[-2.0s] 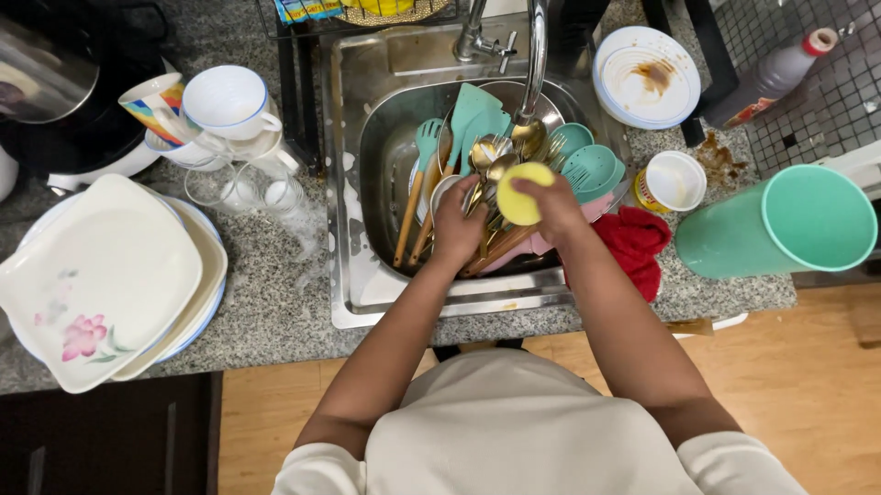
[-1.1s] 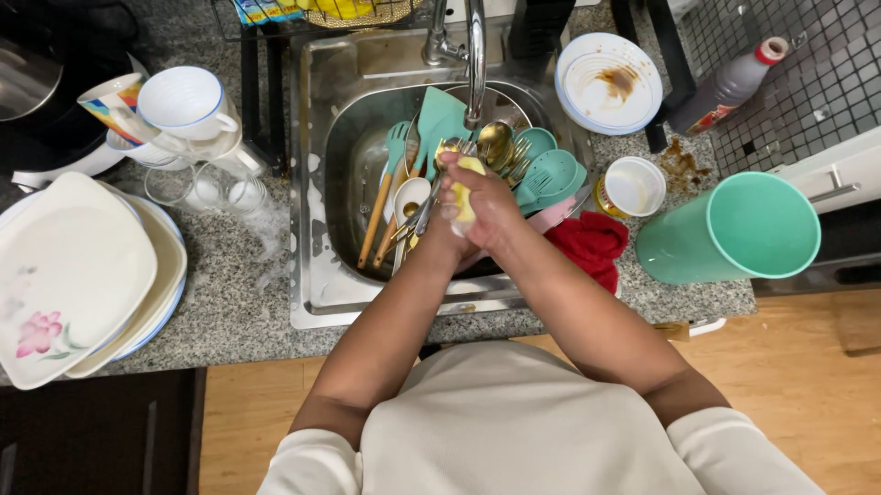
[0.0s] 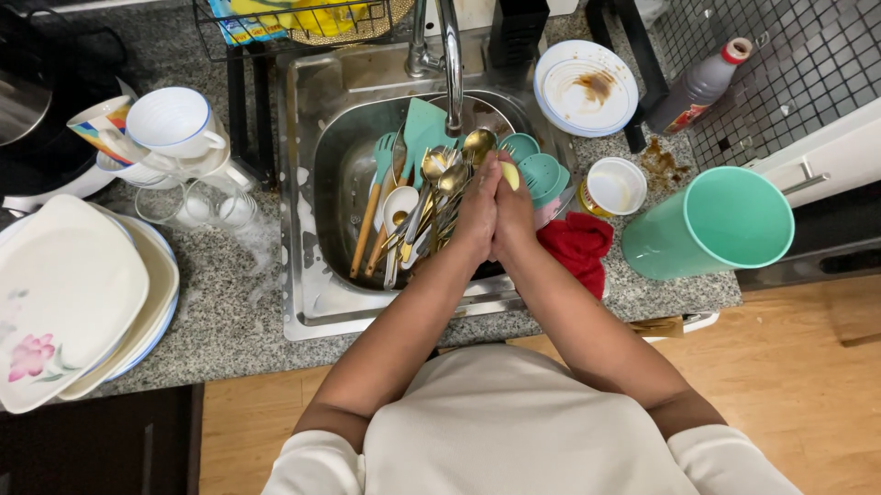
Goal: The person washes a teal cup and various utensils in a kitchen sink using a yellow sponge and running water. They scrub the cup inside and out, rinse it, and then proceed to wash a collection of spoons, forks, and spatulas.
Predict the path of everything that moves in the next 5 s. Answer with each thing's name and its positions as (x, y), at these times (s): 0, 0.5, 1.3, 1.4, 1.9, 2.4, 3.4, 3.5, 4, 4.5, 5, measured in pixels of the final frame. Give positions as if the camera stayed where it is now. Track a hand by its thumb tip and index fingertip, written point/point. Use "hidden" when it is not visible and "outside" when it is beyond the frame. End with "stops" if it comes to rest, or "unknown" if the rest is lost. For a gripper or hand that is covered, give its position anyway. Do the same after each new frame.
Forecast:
yellow sponge: (509, 176) (519, 176) (487, 169) (488, 169) (482, 176) (477, 177) (487, 163) (491, 152) (477, 136) (444, 154) (438, 150)
teal basting brush with wooden handle: (533, 182) (533, 182) (533, 182) (533, 182) (533, 182) (533, 182) hidden hidden (457, 170) (435, 190) (427, 198)
left hand: (492, 163)/(495, 153) (494, 161)/(510, 159) (466, 169)/(484, 178) (471, 172)/(493, 181) (467, 175)/(483, 189) (472, 187)/(487, 192) (483, 205)/(482, 178) (481, 194)/(483, 172) (464, 189)/(460, 154) (442, 210)/(439, 179) (435, 211)/(426, 185)
right hand: (500, 170)/(499, 153) (507, 168)/(509, 154) (471, 162)/(466, 158) (473, 160)/(464, 167) (461, 163)/(453, 181) (462, 166)/(459, 169) (488, 155)/(477, 130) (490, 156)/(482, 117) (476, 144)/(466, 119) (436, 158)/(427, 141) (426, 144)/(423, 157)

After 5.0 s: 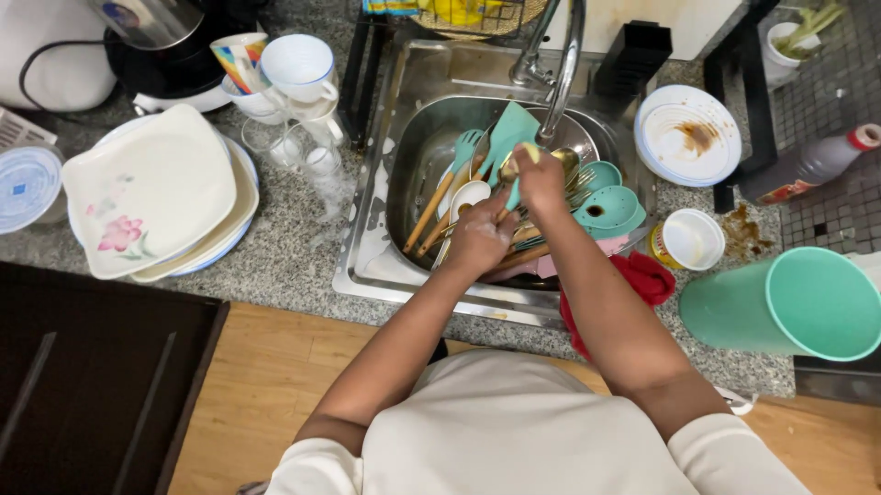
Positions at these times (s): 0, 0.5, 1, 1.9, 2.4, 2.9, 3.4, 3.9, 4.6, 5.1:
yellow sponge: (527, 154) (514, 174) hidden hidden (519, 174) (571, 164) (545, 169) (518, 175) (515, 203) (517, 178)
teal basting brush with wooden handle: (511, 201) (493, 200) (513, 204) (518, 201) (506, 209) (516, 202) (532, 204) (448, 244) (492, 207) (501, 170)
left hand: (512, 215)/(509, 187) (501, 206)/(499, 188) (512, 215)/(514, 193) (510, 226)/(510, 192) (505, 217)/(507, 200) (513, 221)/(509, 198) (527, 215)/(526, 212) (508, 207)/(507, 201) (506, 186)/(497, 181) (506, 162)/(505, 161)
right hand: (517, 145)/(510, 158) (515, 162)/(513, 158) (537, 140)/(528, 157) (549, 143)/(538, 168) (508, 164)/(509, 183) (566, 148)/(553, 164) (555, 149)/(543, 170) (511, 170)/(522, 173) (538, 171)/(508, 182) (509, 174)/(503, 182)

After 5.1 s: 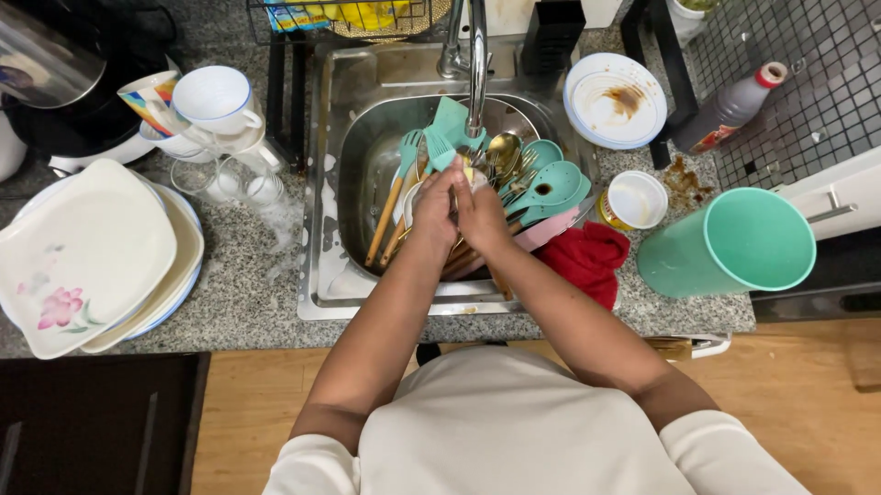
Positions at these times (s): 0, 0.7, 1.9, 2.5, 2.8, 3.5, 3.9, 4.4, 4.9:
yellow sponge: (468, 177) (488, 164) (482, 161) (466, 174) (483, 190) (492, 193) (472, 200) (489, 204) (488, 200)
teal basting brush with wooden handle: (449, 172) (459, 168) (459, 155) (446, 164) (452, 165) (421, 162) (401, 154) stops
left hand: (455, 164)/(454, 163) (463, 151)/(458, 160) (467, 155)/(462, 154) (456, 153)/(449, 161) (444, 145)/(438, 147) (407, 139)/(402, 152) (421, 151)/(435, 166) (417, 156)/(437, 170) (412, 154)/(430, 170)
right hand: (459, 175)/(455, 183) (479, 152)/(470, 179) (477, 146)/(464, 158) (463, 190)/(472, 173) (459, 215)/(471, 208) (482, 200)/(500, 197) (453, 213)/(466, 202) (505, 186)/(485, 200) (477, 190)/(479, 215)

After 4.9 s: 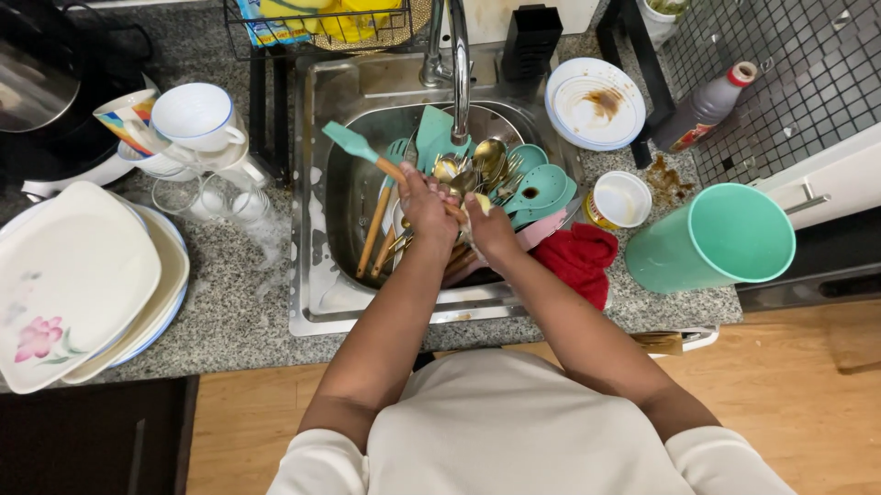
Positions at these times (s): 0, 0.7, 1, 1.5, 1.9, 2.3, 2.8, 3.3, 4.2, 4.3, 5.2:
yellow sponge: (480, 205) (546, 165) (554, 135) (583, 131) (499, 160) (502, 169) (501, 166) (476, 183) (502, 156) (490, 169) (516, 138)
teal basting brush with wooden handle: (390, 169) (472, 186) (484, 175) (481, 165) (476, 171) (477, 177) (470, 188) (452, 188) (460, 190) (459, 187) (445, 210)
teal serving spoon with wooden handle: (540, 187) (523, 193) (521, 166) (523, 142) (524, 136) (516, 148) (498, 170) (488, 156) (491, 168) (494, 157) (487, 170)
left hand: (402, 164)/(421, 179) (488, 206)/(489, 203) (494, 201)/(485, 197) (490, 193)/(479, 189) (487, 204)/(482, 188) (481, 209)/(477, 206) (475, 217)/(468, 214) (463, 209)/(457, 206) (469, 214)/(464, 213) (468, 214)/(462, 211) (465, 212)/(474, 219)
right hand: (469, 195)/(473, 220) (550, 177)/(551, 154) (539, 146)/(539, 127) (577, 113)/(589, 106) (495, 173)/(507, 141) (507, 176)/(500, 161) (504, 175)/(504, 162) (479, 186)/(482, 171) (501, 165)/(503, 152) (491, 174)/(494, 160) (521, 127)/(519, 122)

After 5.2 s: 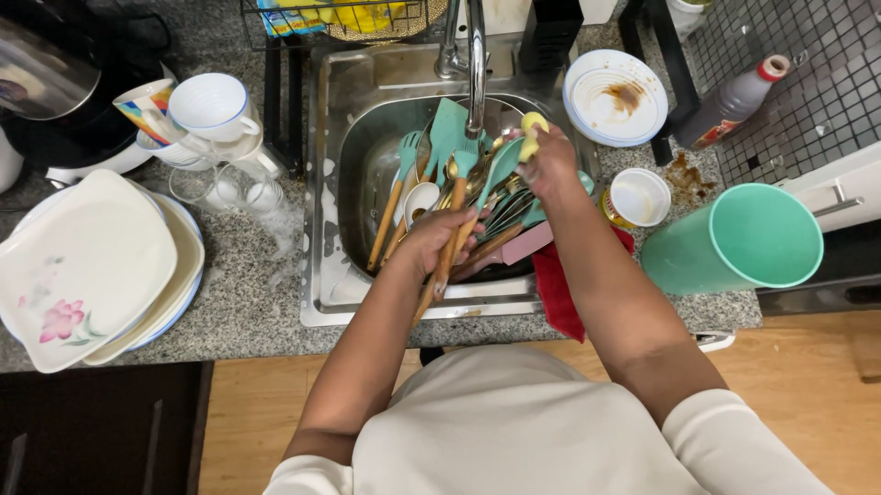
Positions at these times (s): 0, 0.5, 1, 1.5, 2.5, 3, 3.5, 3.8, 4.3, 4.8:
yellow sponge: (531, 135) (474, 183) (469, 166) (442, 170) (386, 178) (417, 157) (355, 212) (352, 183) (271, 256) (284, 287)
teal basting brush with wooden handle: (456, 206) (451, 194) (443, 190) (431, 204) (373, 211) (372, 220) (322, 233) (310, 239) (208, 267) (185, 276)
teal serving spoon with wooden handle: (501, 168) (494, 154) (486, 158) (464, 181) (398, 168) (392, 177) (320, 172) (314, 152) (206, 237) (207, 240)
left hand: (476, 209)/(485, 216) (472, 214)/(468, 213) (461, 217)/(453, 212) (446, 227)/(435, 217) (405, 228)/(393, 223) (405, 237)/(389, 230) (361, 241)/(356, 233) (345, 238)/(343, 230) (247, 256)/(257, 263) (224, 269)/(229, 273)
right hand: (537, 124)/(535, 118) (475, 184)/(472, 169) (461, 182)/(461, 165) (475, 136)/(470, 132) (382, 192)/(372, 176) (384, 128)/(386, 140) (341, 218)/(335, 212) (329, 186)/(337, 200) (247, 259)/(251, 244) (251, 252)/(263, 285)

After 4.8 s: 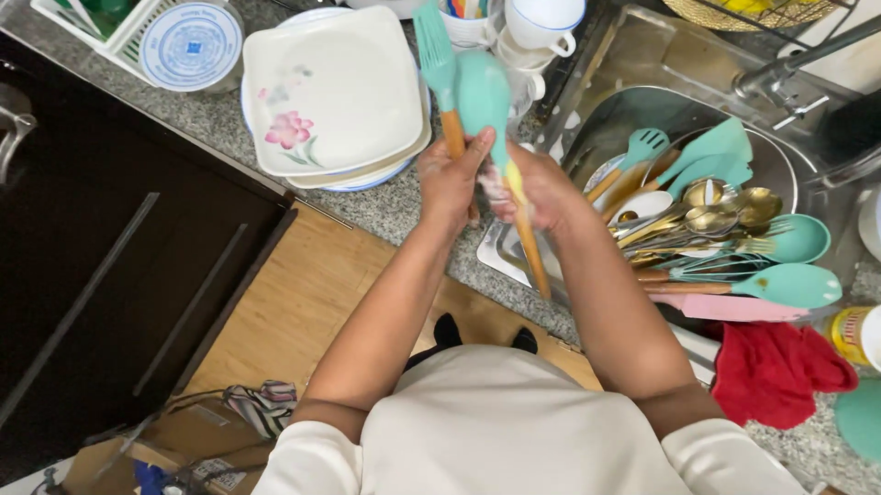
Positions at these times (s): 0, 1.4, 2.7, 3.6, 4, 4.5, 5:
yellow sponge: (511, 180) (529, 195) (482, 165) (501, 180) (502, 192) (521, 163) (526, 157)
teal basting brush with wooden handle: (450, 121) (424, 98) (430, 117) (428, 116) (434, 116) (427, 118) (458, 114)
teal serving spoon with wooden handle: (483, 99) (392, 31) (376, 53) (351, 14) (351, 6) (329, 9) outside
left hand: (487, 134)/(482, 140) (459, 104)/(457, 98) (460, 122)/(455, 109) (455, 113)/(454, 108) (467, 111)/(461, 109) (460, 106)/(453, 103) (487, 109)/(493, 111)
right hand: (506, 132)/(493, 169) (499, 201)/(500, 197) (471, 184)/(469, 174) (495, 155)/(483, 164) (502, 141)/(484, 156) (501, 151)/(484, 163) (515, 127)/(499, 146)

